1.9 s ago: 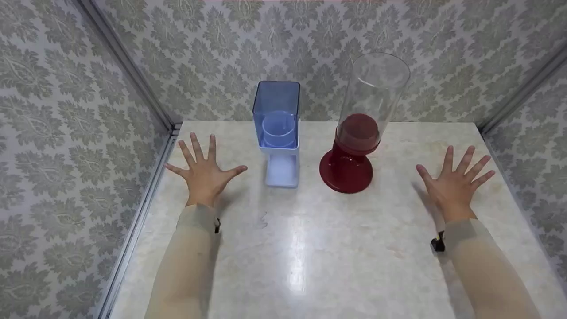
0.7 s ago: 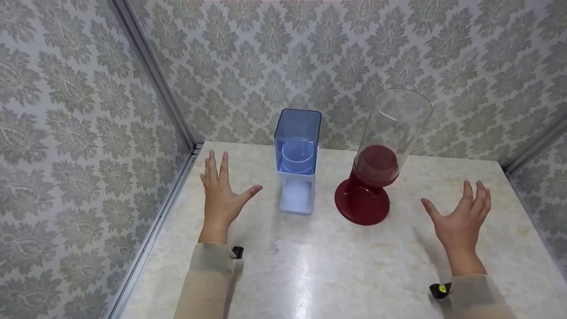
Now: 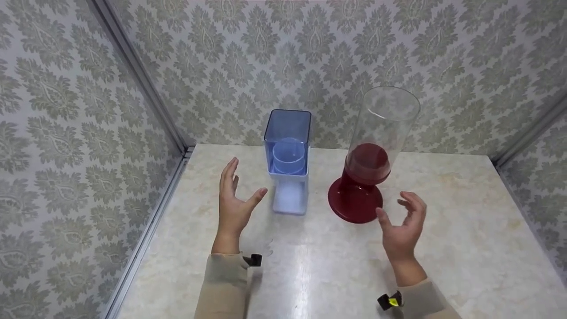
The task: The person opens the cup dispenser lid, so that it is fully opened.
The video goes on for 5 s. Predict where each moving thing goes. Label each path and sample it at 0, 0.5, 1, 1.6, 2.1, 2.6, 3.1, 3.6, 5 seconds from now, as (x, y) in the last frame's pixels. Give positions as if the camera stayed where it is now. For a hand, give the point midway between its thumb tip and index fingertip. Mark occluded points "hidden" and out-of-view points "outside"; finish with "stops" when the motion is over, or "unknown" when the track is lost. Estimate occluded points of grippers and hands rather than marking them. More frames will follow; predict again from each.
blue translucent square lid: (288, 142) (288, 142) (288, 142) (288, 142) (288, 145) (289, 154) (286, 163) (287, 164) (285, 175)
light blue cup dispenser base: (290, 184) (290, 184) (290, 184) (289, 184) (290, 186) (292, 195) (291, 204) (291, 204) (289, 211)
left hand: (247, 172) (257, 170) (263, 164) (270, 164) (271, 167) (268, 175) (273, 182) (271, 182) (268, 197)
right hand: (383, 198) (323, 194) (303, 171) (296, 160) (296, 163) (296, 174) (298, 178) (294, 180) (295, 188)

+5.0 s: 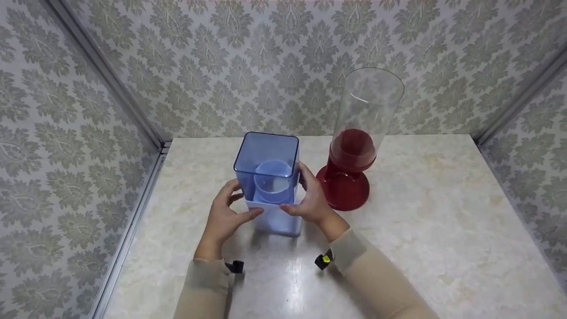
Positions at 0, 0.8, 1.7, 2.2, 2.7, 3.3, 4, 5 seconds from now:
blue translucent square lid: (268, 167) (265, 171) (266, 170) (267, 170) (267, 172) (267, 170) (280, 136) (280, 136)
right hand: (279, 180) (280, 181) (276, 160) (276, 160) (277, 162) (276, 159) (291, 135) (292, 137)

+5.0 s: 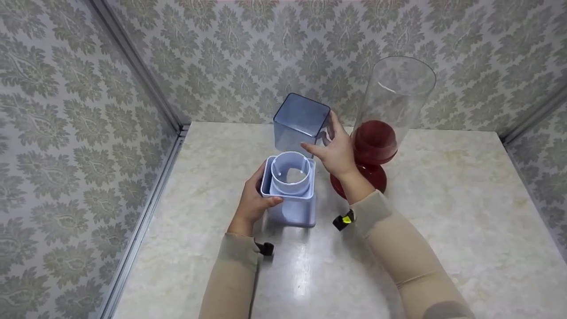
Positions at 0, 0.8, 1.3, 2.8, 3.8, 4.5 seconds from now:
blue translucent square lid: (299, 124) (293, 141) stops
left hand: (273, 175) (272, 176) (272, 176) (305, 187) (347, 147) (350, 144)
right hand: (311, 125) (303, 140) (305, 141) (372, 165) (382, 138) (375, 139)

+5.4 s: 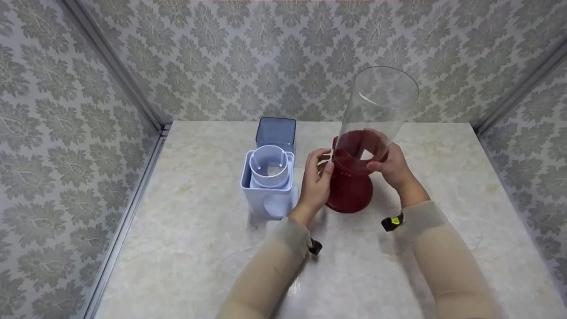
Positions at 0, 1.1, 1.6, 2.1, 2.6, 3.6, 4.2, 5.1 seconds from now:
clear cylindrical lid: (376, 119) (379, 120) (382, 123) (381, 122) (384, 125) (387, 136) (384, 135) (390, 137)
red cup dispenser base: (354, 172) (354, 175) (356, 177) (355, 176) (357, 179) (358, 189) stops
left hand: (327, 154) (330, 156) (334, 163) (330, 153) (332, 156) (333, 167) stops
right hand: (359, 145) (377, 147) (379, 148) (384, 123) (381, 129) (379, 144) (378, 143) (385, 147)

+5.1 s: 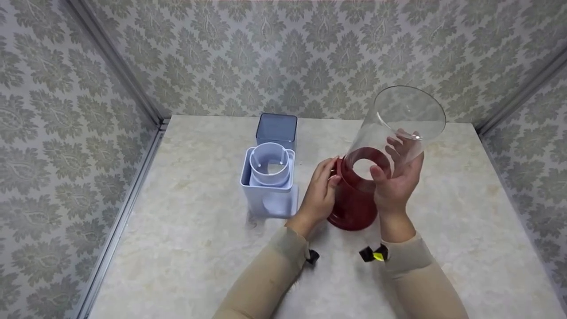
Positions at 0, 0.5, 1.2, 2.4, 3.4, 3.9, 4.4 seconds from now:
clear cylindrical lid: (393, 137) (396, 136) (402, 142) (424, 82) (398, 92) (376, 105) (363, 115)
right hand: (387, 147) (391, 146) (398, 153) (414, 94) (389, 95) (373, 108) (364, 118)

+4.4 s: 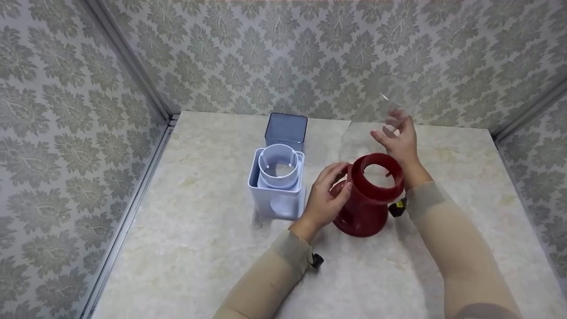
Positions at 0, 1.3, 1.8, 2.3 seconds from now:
clear cylindrical lid: (376, 118) (367, 127) stops
right hand: (376, 121) (362, 133) (363, 133) (378, 128)

